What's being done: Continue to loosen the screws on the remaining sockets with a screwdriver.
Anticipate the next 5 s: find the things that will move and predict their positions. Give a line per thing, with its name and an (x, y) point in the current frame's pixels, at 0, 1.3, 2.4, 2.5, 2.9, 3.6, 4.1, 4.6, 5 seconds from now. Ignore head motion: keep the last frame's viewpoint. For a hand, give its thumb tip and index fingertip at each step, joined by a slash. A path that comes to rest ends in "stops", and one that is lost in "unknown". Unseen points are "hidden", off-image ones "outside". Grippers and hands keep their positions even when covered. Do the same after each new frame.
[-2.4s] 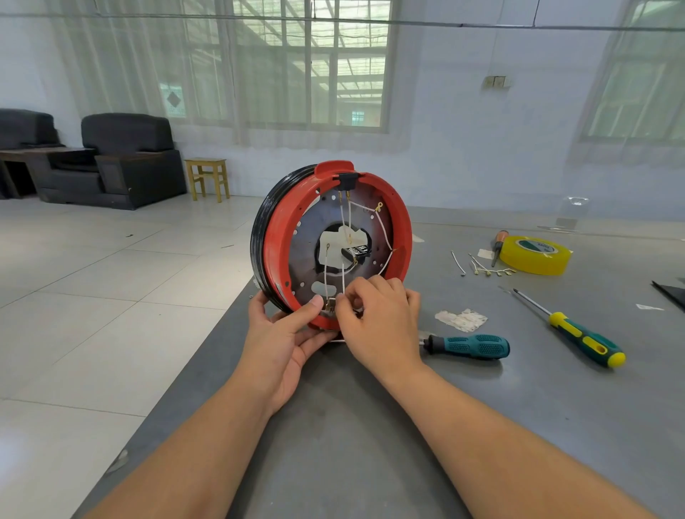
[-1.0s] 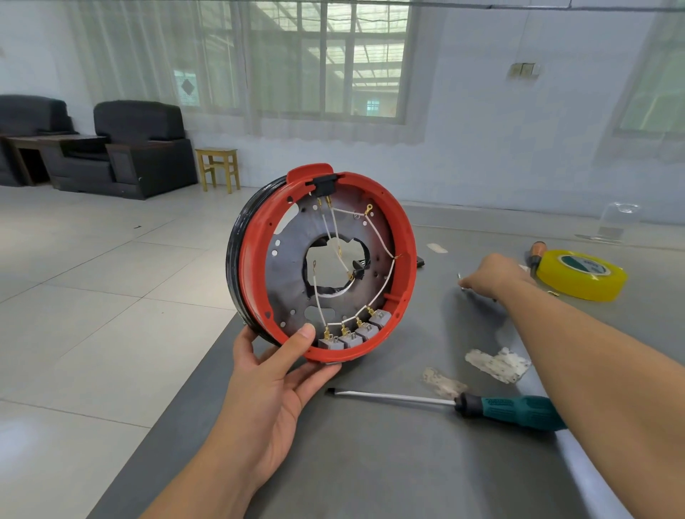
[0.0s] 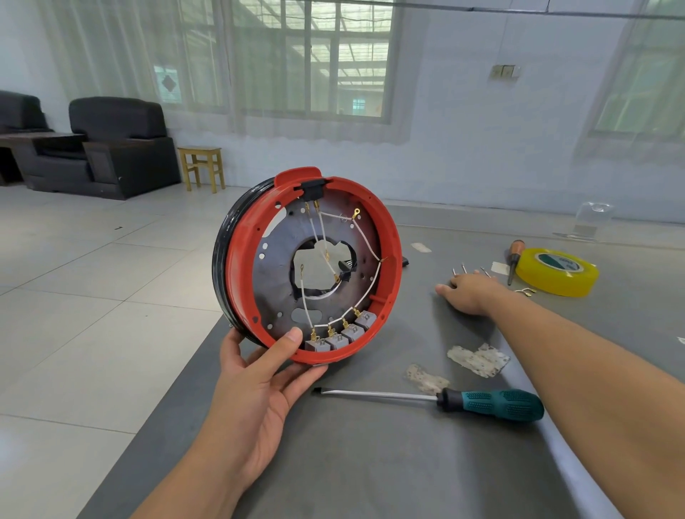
round red and black appliance housing: (308, 265) (317, 258) (276, 263) (276, 264) (271, 262) (275, 268) (295, 268) (322, 270) (330, 274)
teal and black screwdriver: (466, 401) (466, 401) (465, 402) (464, 399) (454, 388) (468, 353) (489, 329) (481, 334) (480, 333)
short white wire: (454, 272) (471, 292) stops
left hand: (300, 342)/(269, 308) (319, 342)/(285, 309) (302, 358)/(288, 328) (300, 358)/(286, 325) (296, 358)/(281, 324) (297, 357)/(264, 320) (309, 365)/(264, 330) (318, 370)/(267, 327) (322, 371)/(268, 326)
right hand: (437, 285)/(454, 286) (374, 323)/(369, 320) (457, 411)/(449, 375) (474, 421)/(459, 380) (468, 410)/(469, 354) (493, 361)/(505, 327) (531, 329)/(539, 302) (515, 332)/(534, 308) (511, 324)/(536, 303)

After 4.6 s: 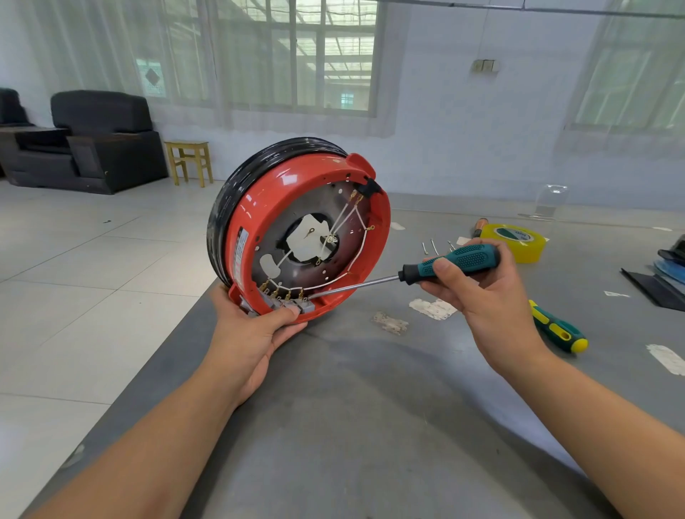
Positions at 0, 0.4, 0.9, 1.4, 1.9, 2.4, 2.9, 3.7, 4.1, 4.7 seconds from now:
round red and black appliance housing: (300, 230) (306, 232) (313, 234) (306, 236) (286, 234) (269, 232) (302, 232) (285, 230) (261, 230) (282, 235)
teal and black screwdriver: (422, 271) (419, 268) (417, 268) (405, 276) (401, 289) (397, 290) (406, 281) (394, 292) (383, 301) (399, 293)
left hand: (298, 311)/(255, 277) (301, 311)/(255, 275) (305, 312)/(254, 270) (304, 313)/(255, 276) (293, 307)/(246, 282) (286, 304)/(242, 286) (297, 311)/(252, 276) (291, 309)/(246, 279) (282, 305)/(246, 285) (293, 311)/(257, 284)
right hand: (441, 261)/(461, 248) (435, 254)/(459, 241) (432, 251)/(458, 239) (412, 260)/(452, 249) (405, 286)/(450, 276) (406, 284)/(448, 278) (415, 268)/(458, 264) (402, 285)/(443, 274) (396, 303)/(435, 292) (414, 279)/(444, 266)

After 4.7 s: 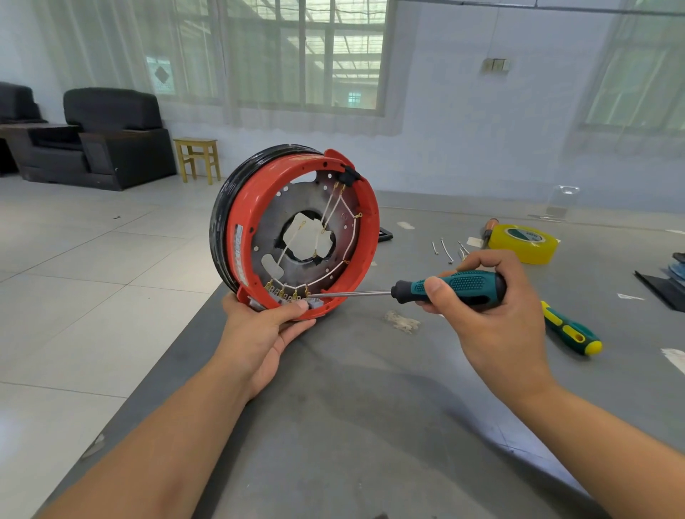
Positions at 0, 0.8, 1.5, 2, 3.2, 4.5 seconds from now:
round red and black appliance housing: (295, 232) (315, 237) (297, 235) (281, 232) (329, 242) (277, 230)
teal and black screwdriver: (415, 291) (420, 290) (409, 299) (394, 311) (423, 290) (386, 318)
left hand: (306, 308)/(270, 280) (307, 319)/(278, 280) (300, 312)/(270, 287) (295, 307)/(274, 292) (307, 330)/(280, 278) (293, 306)/(272, 291)
right hand: (431, 277)/(461, 265) (439, 269)/(468, 261) (423, 290)/(456, 279) (405, 318)/(438, 296) (441, 270)/(468, 264) (395, 329)/(425, 304)

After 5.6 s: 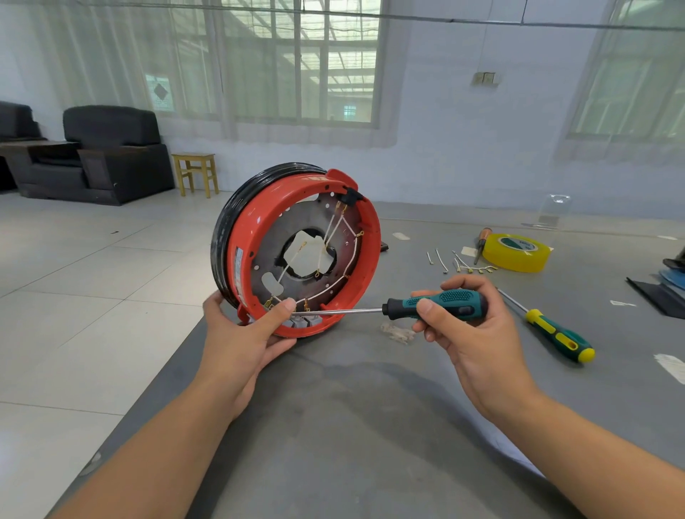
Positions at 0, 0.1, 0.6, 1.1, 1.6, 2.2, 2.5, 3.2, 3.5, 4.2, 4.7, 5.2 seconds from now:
round red and black appliance housing: (296, 249) (297, 249) (294, 252) (304, 254) (309, 256) (284, 251) (280, 251) (306, 253) (320, 257) (294, 252) (283, 250) (309, 254)
teal and black screwdriver: (407, 308) (406, 306) (415, 300) (416, 299) (411, 302) (393, 315) (390, 316) (413, 296) (412, 298) (396, 310) (395, 309) (406, 301)
left hand: (292, 301)/(252, 286) (290, 303)/(258, 288) (291, 319)/(272, 304) (299, 338)/(281, 298) (303, 339)/(276, 297) (292, 328)/(280, 310) (292, 328)/(278, 306) (301, 336)/(277, 298) (307, 341)/(279, 293) (297, 329)/(274, 304) (292, 328)/(273, 306) (301, 336)/(275, 299)
right hand: (425, 307)/(441, 287) (425, 308)/(441, 285) (440, 289)/(447, 278) (441, 287)/(448, 277) (437, 294)/(445, 280) (410, 318)/(430, 297) (404, 319)/(426, 299) (438, 282)/(452, 272) (437, 283)/(449, 274) (414, 308)/(436, 289) (414, 308)/(432, 292) (429, 292)/(445, 279)

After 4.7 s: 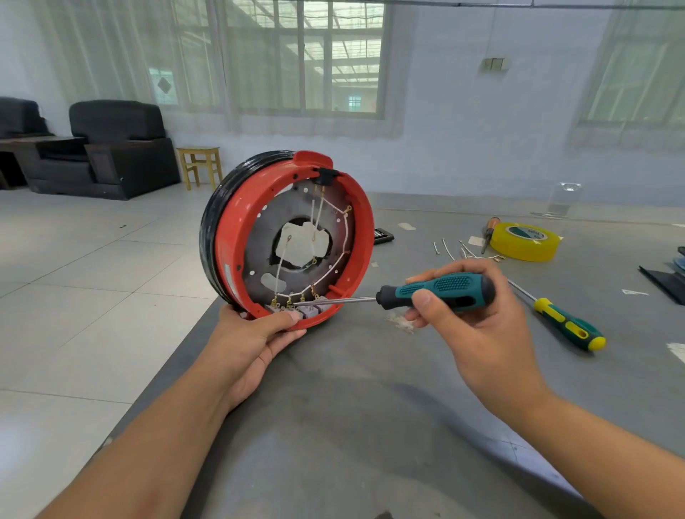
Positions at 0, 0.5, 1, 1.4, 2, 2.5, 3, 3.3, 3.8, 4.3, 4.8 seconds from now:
round red and black appliance housing: (288, 240) (314, 243) (292, 241) (277, 238) (260, 234) (280, 234) (284, 233) (264, 231) (278, 230) (292, 231) (295, 232)
teal and black screwdriver: (400, 296) (412, 288) (400, 299) (390, 306) (368, 358) (401, 315) (404, 313) (393, 321) (401, 313) (409, 312) (411, 308)
left hand: (298, 317)/(278, 296) (307, 325)/(281, 289) (300, 320)/(277, 297) (291, 316)/(275, 298) (285, 308)/(283, 297) (292, 313)/(272, 293) (292, 313)/(273, 292) (284, 308)/(283, 298) (289, 309)/(283, 298) (286, 310)/(294, 303) (289, 312)/(291, 303)
right hand: (420, 294)/(439, 279) (435, 278)/(452, 266) (419, 300)/(439, 280) (405, 315)/(426, 292) (375, 380)/(399, 356) (416, 319)/(422, 306) (423, 315)/(427, 303) (406, 329)/(417, 316) (417, 320)/(427, 307) (430, 315)/(436, 303) (432, 310)/(439, 298)

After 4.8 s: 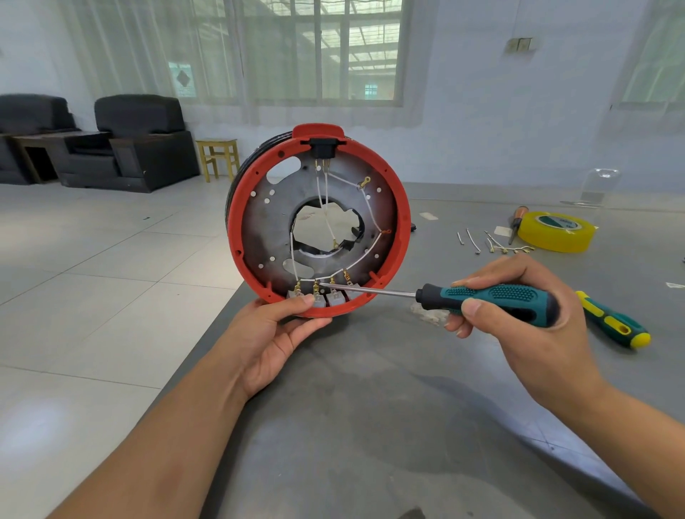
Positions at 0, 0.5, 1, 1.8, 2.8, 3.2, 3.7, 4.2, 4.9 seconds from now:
round red and black appliance housing: (318, 220) (322, 222) (318, 221) (303, 218) (289, 220) (306, 220) (312, 225) (334, 231) (331, 229)
teal and black screwdriver: (443, 299) (442, 298) (438, 300) (420, 322) (404, 336) (425, 309) (448, 293) (436, 304) (441, 298)
left hand: (312, 302)/(314, 293) (314, 304)/(309, 289) (313, 303)/(308, 288) (309, 300)/(305, 291) (306, 295)/(305, 292) (315, 299)/(303, 288) (317, 300)/(296, 286) (312, 288)/(298, 275) (312, 304)/(294, 274)
right hand: (465, 301)/(474, 289) (462, 300)/(471, 288) (457, 304)/(466, 292) (434, 338)/(444, 321) (413, 362)/(408, 346) (445, 315)/(440, 301) (471, 288)/(468, 281) (461, 301)/(455, 287) (460, 294)/(472, 270)

